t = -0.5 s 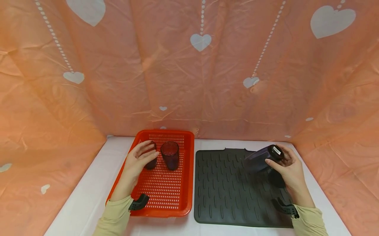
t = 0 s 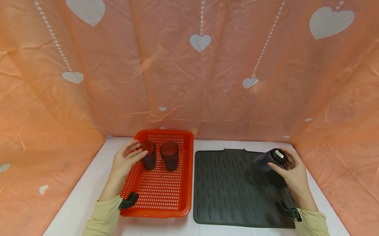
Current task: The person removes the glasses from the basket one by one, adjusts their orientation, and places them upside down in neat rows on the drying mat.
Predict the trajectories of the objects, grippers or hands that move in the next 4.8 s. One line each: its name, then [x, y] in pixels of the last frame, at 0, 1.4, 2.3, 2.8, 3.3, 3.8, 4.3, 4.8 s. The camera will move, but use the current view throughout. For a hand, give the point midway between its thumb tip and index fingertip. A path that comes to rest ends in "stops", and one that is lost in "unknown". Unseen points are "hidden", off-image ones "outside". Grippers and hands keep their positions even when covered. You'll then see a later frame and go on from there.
dark translucent drinking glass: [269, 161] [262, 168] [261, 171] [259, 172] stops
right hand: [272, 156] [264, 162] [262, 163] [258, 165] stops

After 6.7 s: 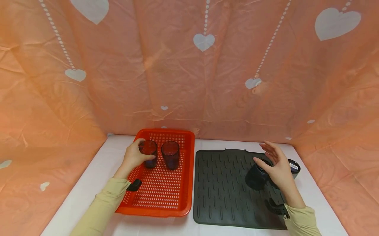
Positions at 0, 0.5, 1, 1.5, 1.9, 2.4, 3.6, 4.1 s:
dark translucent drinking glass: [149, 154] [149, 156] [149, 162] [151, 168] [153, 168] [154, 160] [179, 149] [187, 151]
left hand: [147, 148] [147, 150] [148, 156] [149, 164] [151, 163] [151, 156] [163, 147] [171, 149]
right hand: [256, 150] [248, 148] [243, 150] [243, 152] [243, 152] [241, 152] [231, 146] [222, 147]

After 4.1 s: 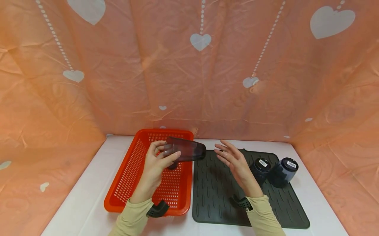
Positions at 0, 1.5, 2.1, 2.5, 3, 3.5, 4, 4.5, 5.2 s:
dark translucent drinking glass: [185, 150] [200, 153] [201, 153] [202, 154] [209, 153] [214, 153] [219, 155] [228, 157] [235, 159]
left hand: [169, 148] [184, 151] [185, 152] [187, 153] [189, 154] [191, 156] [184, 158] [170, 153] [160, 148]
right hand: [220, 146] [211, 149] [212, 150] [213, 151] [218, 148] [225, 147] [230, 149] [238, 149] [243, 152]

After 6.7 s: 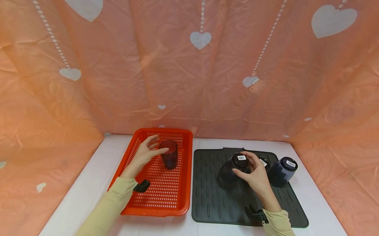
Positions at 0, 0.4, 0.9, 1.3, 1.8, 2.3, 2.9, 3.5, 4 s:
left hand: [160, 142] [163, 142] [164, 144] [165, 144] [164, 146] [165, 146] [166, 146] [168, 147] [169, 149]

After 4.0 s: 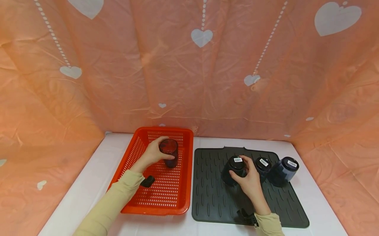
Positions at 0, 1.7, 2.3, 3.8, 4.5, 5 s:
dark translucent drinking glass: [169, 153] [164, 156] [163, 149] [178, 155] [187, 158] [192, 158]
left hand: [170, 148] [163, 150] [159, 144] [164, 151] [171, 154] [175, 155]

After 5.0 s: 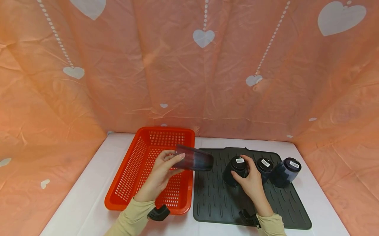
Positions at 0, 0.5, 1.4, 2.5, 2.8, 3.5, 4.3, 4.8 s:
dark translucent drinking glass: [193, 159] [196, 158] [199, 156] [205, 157] [207, 157] [209, 157] [215, 155] [216, 155]
left hand: [177, 155] [179, 153] [182, 151] [187, 151] [189, 152] [191, 152] stops
right hand: [235, 165] [234, 163] [229, 154] [216, 157] [215, 157] [217, 157] [226, 150] [228, 149]

